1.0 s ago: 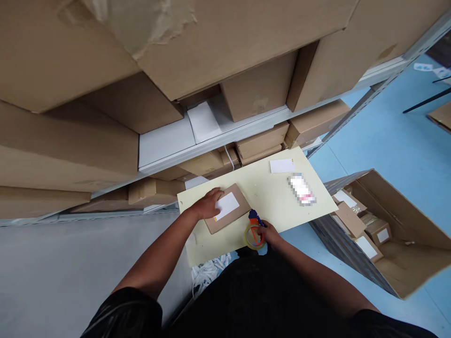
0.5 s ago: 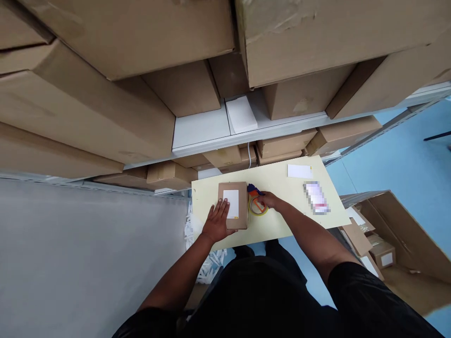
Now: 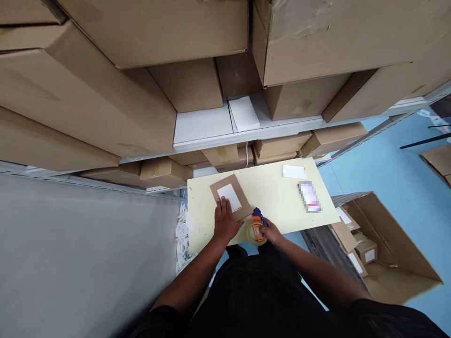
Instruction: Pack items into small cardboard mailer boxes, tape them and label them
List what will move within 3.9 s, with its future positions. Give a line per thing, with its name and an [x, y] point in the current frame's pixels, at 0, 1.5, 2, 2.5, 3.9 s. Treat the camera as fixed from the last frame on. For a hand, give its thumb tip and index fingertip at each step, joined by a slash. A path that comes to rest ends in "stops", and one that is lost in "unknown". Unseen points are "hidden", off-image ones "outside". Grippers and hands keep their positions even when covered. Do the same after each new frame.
blue and orange tape dispenser: [257, 228] [256, 193] [256, 234] [261, 199] [259, 197]
left hand: [244, 219]/[228, 198] [239, 226]/[236, 205] [246, 219]/[235, 199] [236, 221]/[232, 199] [241, 225]/[236, 201]
right hand: [260, 231]/[257, 223] [260, 193]/[257, 189] [261, 234]/[256, 225] [261, 193]/[261, 191] [264, 199]/[259, 191]

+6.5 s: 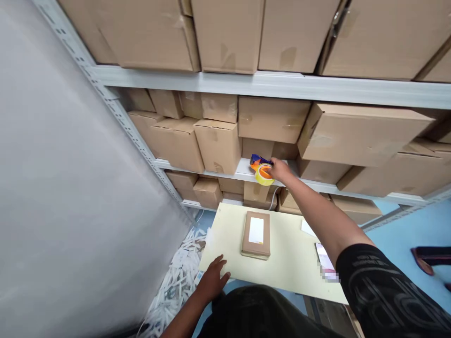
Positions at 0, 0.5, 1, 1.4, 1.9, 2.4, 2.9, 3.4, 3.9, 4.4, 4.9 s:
small brown cardboard mailer box: [256, 235] [256, 235] [256, 235] [256, 235] [257, 232] [259, 250] [261, 244] [261, 248] [259, 247] [260, 245] [262, 252]
left hand: [227, 273]/[227, 261] [219, 287]/[220, 274] [231, 274]/[232, 262] [230, 253]/[231, 245] [253, 220]/[251, 211] [245, 228]/[243, 237] [243, 243]/[241, 237] [241, 250]/[240, 241] [241, 249]/[240, 240] [255, 234]/[256, 229] [302, 228]/[303, 227]
right hand: [268, 170]/[267, 163] [264, 167]/[266, 161] [263, 164]/[268, 161] [277, 188]/[277, 187] [263, 247]/[261, 254] [278, 232]/[277, 243] [280, 249]/[281, 247] [279, 256]/[280, 252] [279, 255]/[278, 252] [289, 262]/[289, 265] [300, 261]/[299, 263]

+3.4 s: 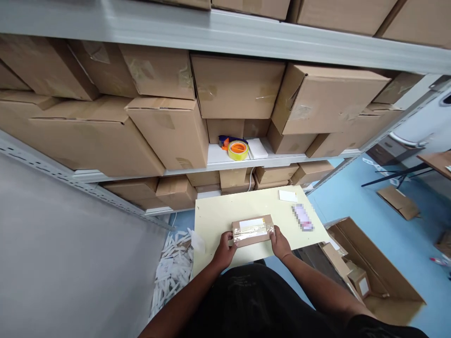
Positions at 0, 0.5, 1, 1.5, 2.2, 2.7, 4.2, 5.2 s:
white adhesive label: [288, 195] [288, 195] [288, 195] [288, 195] [289, 193] [289, 193] [285, 189] [269, 194]
left hand: [237, 242]/[233, 234] [236, 241]/[232, 233] [247, 223]/[246, 217] [283, 199]/[283, 198] [286, 196]/[285, 195] [285, 194]/[286, 196] [281, 190]/[278, 189] [268, 187]/[266, 192]
right hand: [271, 232]/[271, 227] [271, 232]/[269, 229] [280, 233]/[280, 235] [289, 228]/[288, 230] [292, 228]/[290, 229] [291, 226]/[289, 228] [289, 202]/[287, 202] [280, 201]/[278, 188]

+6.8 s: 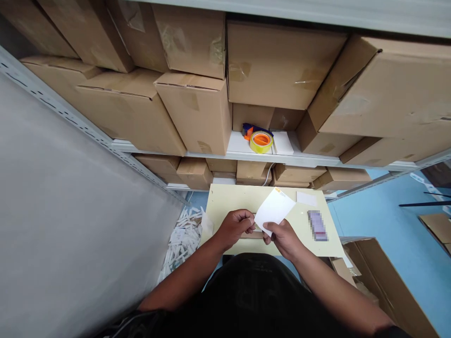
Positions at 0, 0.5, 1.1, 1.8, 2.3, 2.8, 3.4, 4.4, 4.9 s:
small brown cardboard mailer box: [253, 234] [253, 234] [253, 234] [253, 234] [253, 234] [253, 234] [261, 226] [295, 204] [378, 225]
white adhesive label: [274, 210] [262, 220] [252, 219] [258, 210] [253, 216] [262, 227] [260, 225] [294, 201] [365, 220]
translucent label backing paper: hidden [253, 209] [235, 210] hidden hidden hidden hidden hidden hidden
left hand: [254, 220]/[253, 224] [256, 218]/[255, 221] [233, 227]/[234, 229] [166, 250]/[165, 255] [229, 209]/[234, 218] [253, 220]/[253, 218] [254, 219]/[251, 221] [288, 199]/[283, 191] [399, 217]/[384, 210]
right hand: [263, 225]/[261, 224] [265, 218]/[268, 216] [262, 210]/[261, 215] [260, 211]/[259, 215] [268, 216]/[266, 220] [279, 225]/[280, 226] [278, 225]/[276, 223] [337, 210]/[329, 209] outside/[432, 249]

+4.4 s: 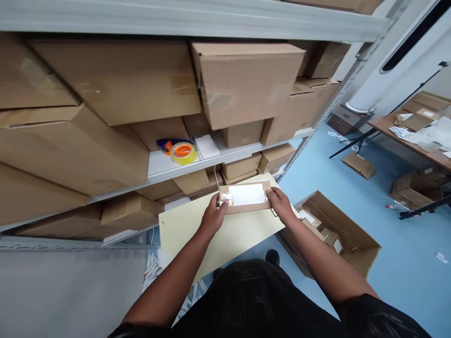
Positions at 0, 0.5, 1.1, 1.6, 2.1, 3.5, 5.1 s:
small brown cardboard mailer box: [245, 197] [298, 186] [323, 210] [320, 208] stops
white adhesive label: [247, 194] [292, 185] [322, 211] [320, 206] stops
left hand: [227, 200]/[223, 194] [312, 174]/[304, 172] [349, 182]/[342, 178] [311, 187]/[307, 188] [300, 217]/[295, 216] outside unknown
right hand: [269, 190]/[266, 190] [350, 183]/[340, 185] [390, 206]/[382, 209] unknown

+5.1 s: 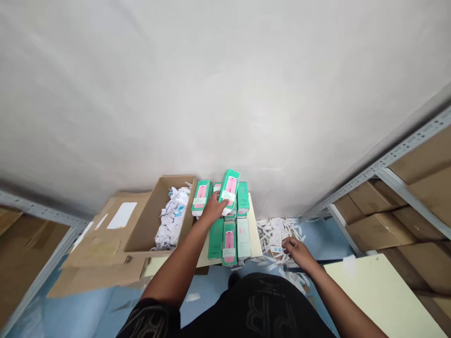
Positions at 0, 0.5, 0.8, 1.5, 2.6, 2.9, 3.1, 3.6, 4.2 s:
green and white product box: [229, 190] [333, 256] [437, 328] outside outside outside outside outside outside
left hand: [229, 200]/[223, 192] [306, 259]/[314, 256] [362, 292]/[351, 290] outside outside outside outside outside outside

